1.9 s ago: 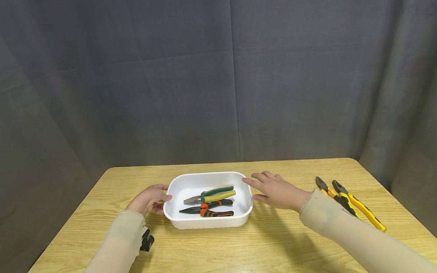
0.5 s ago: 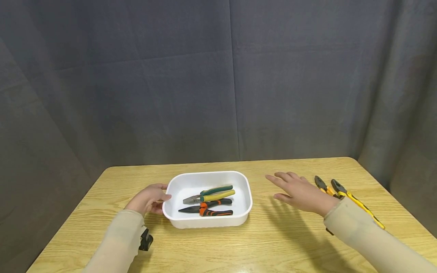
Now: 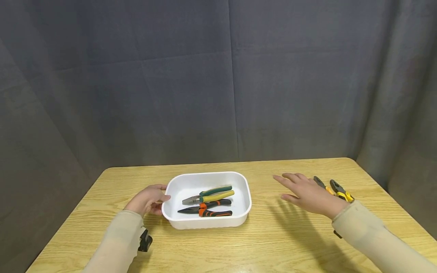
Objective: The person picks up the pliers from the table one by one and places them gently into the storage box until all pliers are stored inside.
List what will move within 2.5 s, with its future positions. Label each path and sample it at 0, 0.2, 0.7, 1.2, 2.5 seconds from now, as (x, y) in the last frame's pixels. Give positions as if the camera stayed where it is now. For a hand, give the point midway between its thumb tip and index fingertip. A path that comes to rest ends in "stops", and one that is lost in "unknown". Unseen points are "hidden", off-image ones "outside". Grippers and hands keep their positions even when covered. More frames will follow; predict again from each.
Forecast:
right hand: (275, 184) (278, 184) (287, 184) (295, 185) (325, 189)

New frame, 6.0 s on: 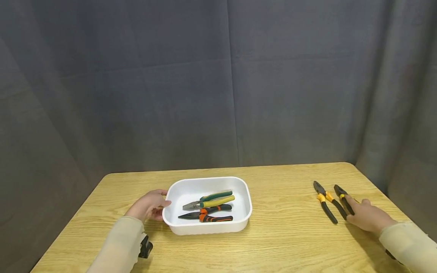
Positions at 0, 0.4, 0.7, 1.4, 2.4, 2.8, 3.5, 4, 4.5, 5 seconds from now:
yellow and black pliers: (349, 204) (349, 202) (349, 197) (348, 195) (332, 191) (327, 189) (322, 188) (318, 186) (314, 186) (311, 187)
right hand: (341, 202) (342, 200) (343, 196) (341, 194) (326, 189) (323, 189) (317, 189) (314, 187) (313, 188) (310, 189)

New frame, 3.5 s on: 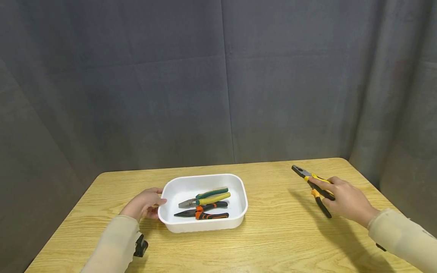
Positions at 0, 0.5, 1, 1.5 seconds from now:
yellow and black pliers: (316, 184) (312, 182) (309, 182) (305, 183)

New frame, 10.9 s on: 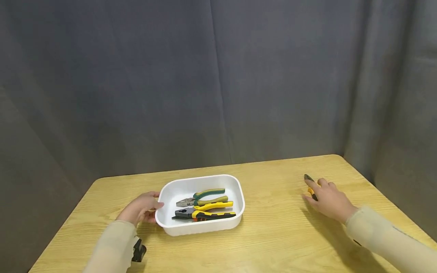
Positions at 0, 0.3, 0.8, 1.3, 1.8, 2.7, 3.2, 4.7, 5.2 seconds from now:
orange and black pliers: (314, 190) (314, 190) (313, 191) (313, 191) (314, 191) (316, 190) (316, 184) (287, 183) (273, 185)

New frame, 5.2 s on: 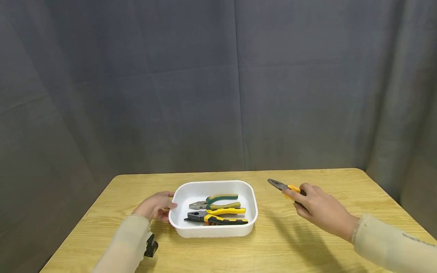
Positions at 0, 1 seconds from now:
orange and black pliers: (294, 193) (276, 195)
right hand: (285, 194) (271, 198)

